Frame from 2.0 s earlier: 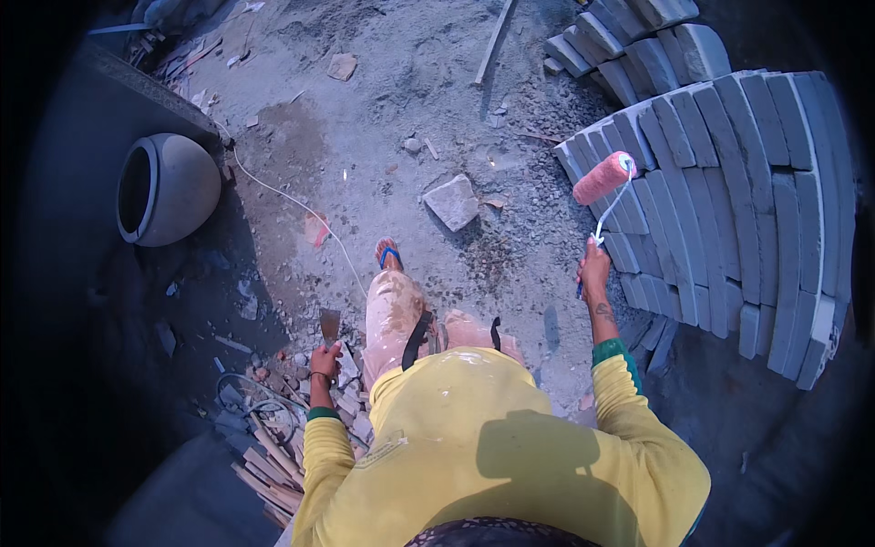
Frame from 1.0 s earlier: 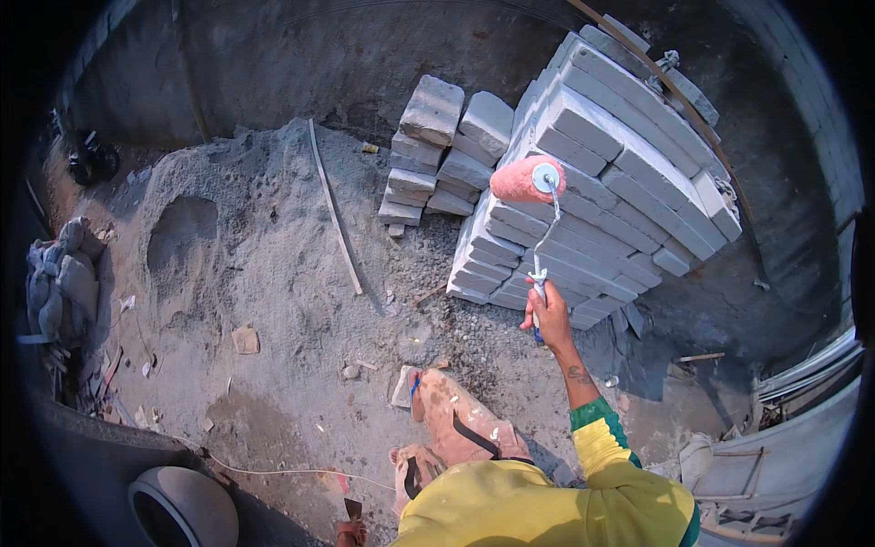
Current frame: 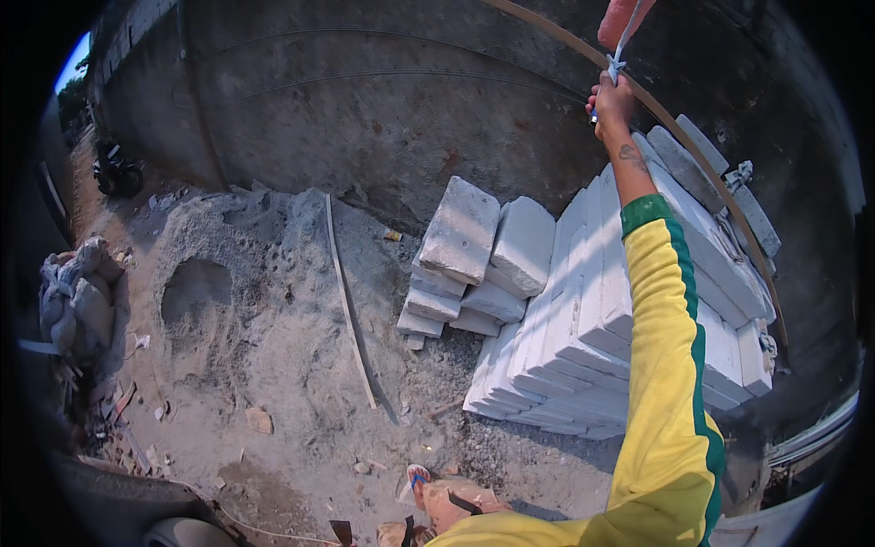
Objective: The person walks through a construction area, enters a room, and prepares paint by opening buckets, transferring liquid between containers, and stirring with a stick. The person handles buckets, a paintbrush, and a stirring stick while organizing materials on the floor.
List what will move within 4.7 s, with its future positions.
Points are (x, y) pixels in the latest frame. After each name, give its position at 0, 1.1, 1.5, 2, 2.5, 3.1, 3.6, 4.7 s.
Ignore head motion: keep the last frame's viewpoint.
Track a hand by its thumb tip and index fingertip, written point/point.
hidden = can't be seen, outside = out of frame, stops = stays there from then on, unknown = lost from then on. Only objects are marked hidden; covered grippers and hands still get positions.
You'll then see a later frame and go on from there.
pink paint roller: (623, 22) (541, 69) (563, 76) (540, 73) (555, 76) (561, 63) (554, 62) (556, 79)
metal putty knife: (342, 532) (337, 546) (338, 545) (343, 540) (351, 542) (362, 544) outside outside
left hand: (344, 539)/(350, 542) outside outside outside outside outside outside outside
right hand: (603, 72)/(600, 75) (549, 71)/(541, 80) (569, 66)/(557, 75) (568, 63)/(559, 68) (577, 75)/(566, 88) (549, 47)/(528, 70) (548, 59)/(513, 72) (546, 79)/(508, 79)

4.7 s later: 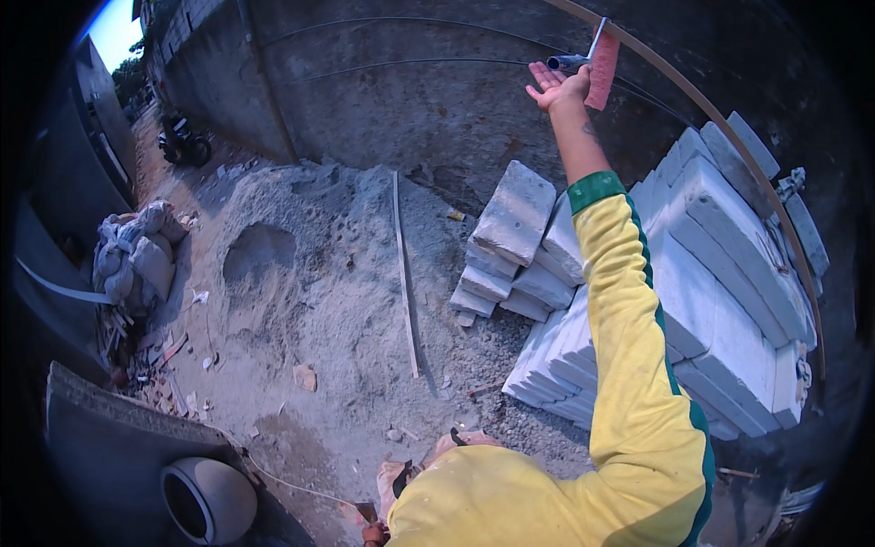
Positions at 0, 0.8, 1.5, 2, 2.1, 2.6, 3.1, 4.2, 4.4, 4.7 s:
metal putty knife: (366, 514) (369, 514) (340, 524) (344, 528) (344, 530) (345, 530) (362, 533) hidden hidden (205, 455)
left hand: (376, 519)/(383, 524) (378, 519)/(383, 525) (373, 499)/(375, 506) (372, 506)/(373, 512) (372, 507)/(373, 513) (366, 531)/(365, 536) (379, 534)/(380, 540) (280, 509)/(288, 513) (235, 462)/(243, 465) (208, 461)/(215, 461)
right hand: (588, 68)/(554, 68) (568, 92)/(550, 89) (597, 111)/(592, 112) (594, 108)/(593, 108) (593, 109)/(591, 109) (588, 141)/(586, 141) (491, 370)/(481, 352) (343, 416)/(351, 421) (314, 422)/(322, 426) (198, 364)/(204, 374)

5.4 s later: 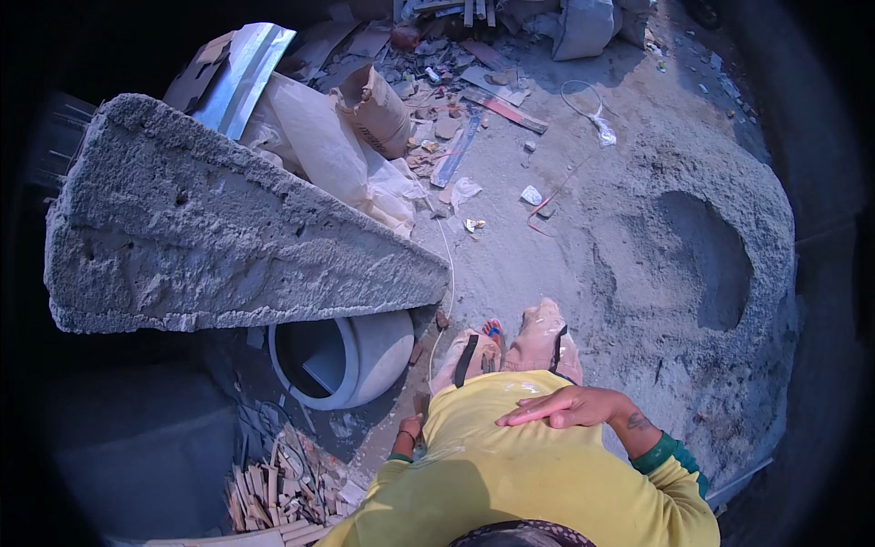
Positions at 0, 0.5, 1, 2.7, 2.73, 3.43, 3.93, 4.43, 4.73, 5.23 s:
metal putty knife: (420, 408) (458, 344) (417, 138) (352, 81) (347, 81) (291, 57) (264, 48) (237, 69) (222, 81) (213, 87)
left hand: (419, 414)/(421, 422) (459, 354)/(462, 364) (427, 146)/(428, 156) (356, 75)/(360, 78) (351, 74)/(355, 77) (292, 55)/(295, 56) (257, 60)/(258, 62) (246, 92)/(246, 94) (223, 109)/(225, 111) (214, 125)/(216, 126)
right hand: (558, 421)/(512, 413) (663, 342)/(665, 343) (516, 86)/(512, 91) (435, 6)/(439, 6) (431, 3)/(436, 4) (336, 11)/(336, 13) (272, 36)/(272, 42) (232, 66)/(233, 68) (225, 75)/(226, 76) (217, 80)/(217, 80)

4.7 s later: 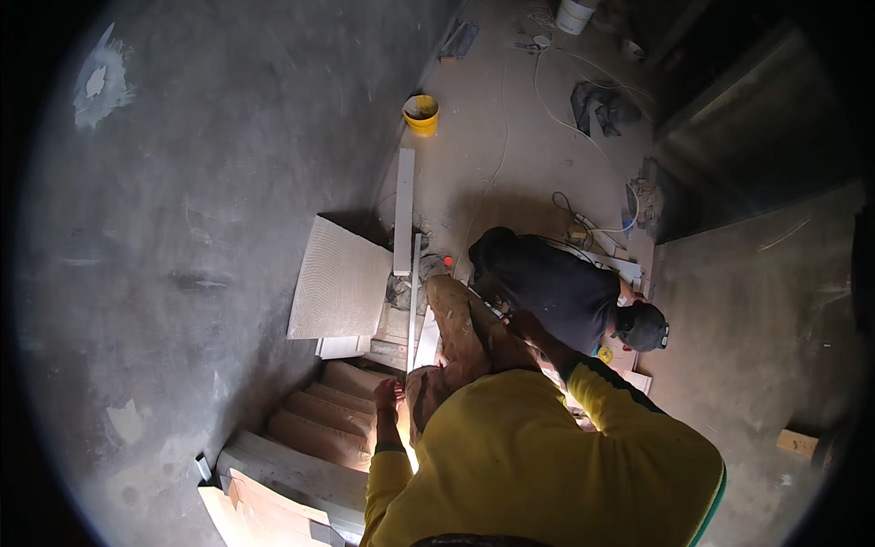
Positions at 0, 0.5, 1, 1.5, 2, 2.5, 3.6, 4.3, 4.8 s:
metal putty knife: (492, 310) (510, 225) (524, 112) (547, 106) (557, 87) (565, 19) outside outside outside
left hand: (393, 378)/(393, 378) (389, 309)/(389, 310) (382, 181)/(383, 184) (414, 79)/(412, 82) (461, 32)/(462, 34) (467, 20)/(466, 22) outside outside outside
right hand: (505, 323)/(506, 318) (524, 244)/(524, 244) (521, 130)/(521, 131) (539, 115)/(539, 118) (556, 92)/(552, 95) (561, 22)/(562, 26) outside outside outside

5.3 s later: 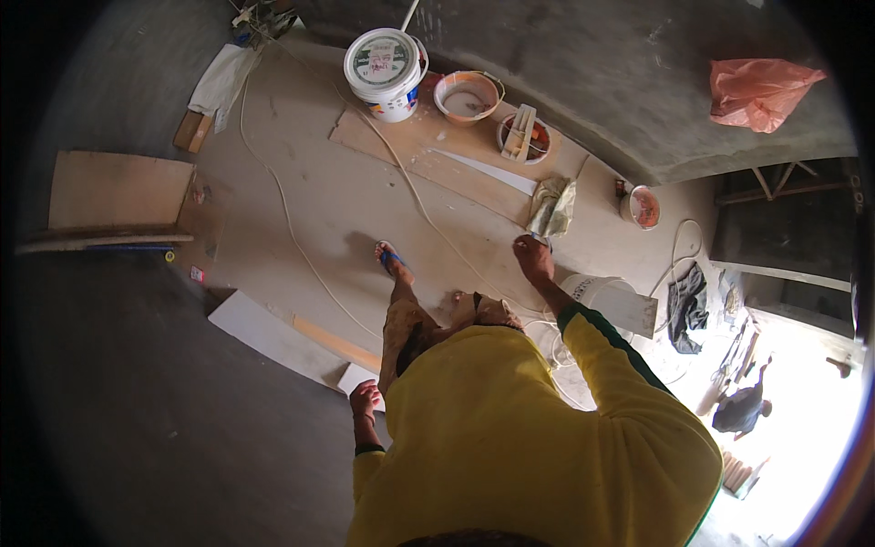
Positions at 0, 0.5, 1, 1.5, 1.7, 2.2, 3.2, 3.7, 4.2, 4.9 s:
metal putty knife: (539, 238) (484, 219) (489, 209) (494, 199) (495, 196) (470, 191) (419, 182) (421, 173) (422, 171) (476, 135)
round white bucket lid: (381, 62) (381, 62) (381, 62) (381, 62) (381, 62) (387, 76) (380, 52) (398, 92) (408, 109) (478, 103)
left hand: (373, 387)/(374, 380) (280, 253)/(283, 251) (310, 208)/(315, 209) (329, 83)/(330, 87) (358, 64)/(359, 68) (382, 52)/(387, 48) (351, 57)/(360, 53) (363, 100)/(368, 97) (371, 104)/(380, 101) (320, 123)/(335, 115)
right hand: (519, 247)/(520, 243) (482, 235)/(488, 232) (477, 174)/(485, 177) (498, 133)/(502, 138) (473, 204)/(473, 209) (349, 170)/(348, 174) (391, 177)/(392, 186) (409, 171)/(396, 174) (400, 169)/(395, 172) (462, 128)/(458, 133)

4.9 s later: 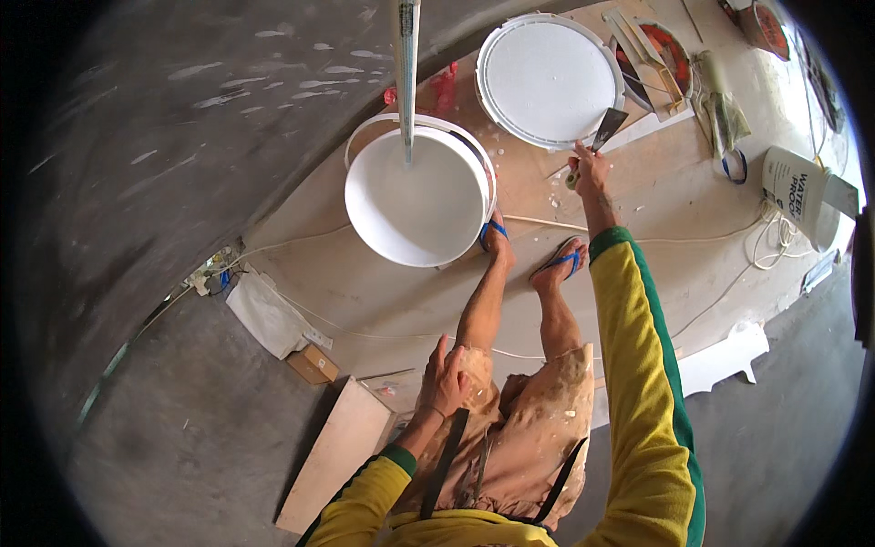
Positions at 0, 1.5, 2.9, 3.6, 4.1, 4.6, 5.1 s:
metal putty knife: (604, 133) (581, 324) hidden (692, 450) (605, 464) (646, 442) (631, 400)
white bucket with yellow label: (803, 196) (803, 196) (805, 191) (777, 202) (697, 202) (630, 214) (657, 208)
flat rectangular tile panel: (839, 198) (839, 198) (839, 198) (801, 168) (674, 180) (571, 249) (623, 257)
left hand: (463, 374)/(460, 346) (582, 347)/(588, 327) (713, 474)/(708, 477) (709, 461)/(706, 459) (629, 469)/(628, 470) (660, 458)/(659, 458) (654, 409)/(653, 411)
right hand: (578, 141)/(578, 148) (695, 382)/(690, 381) (798, 224)/(794, 223) (785, 247)/(781, 242) (737, 240)/(734, 237) (694, 218)/(688, 208) (715, 202)/(706, 189)

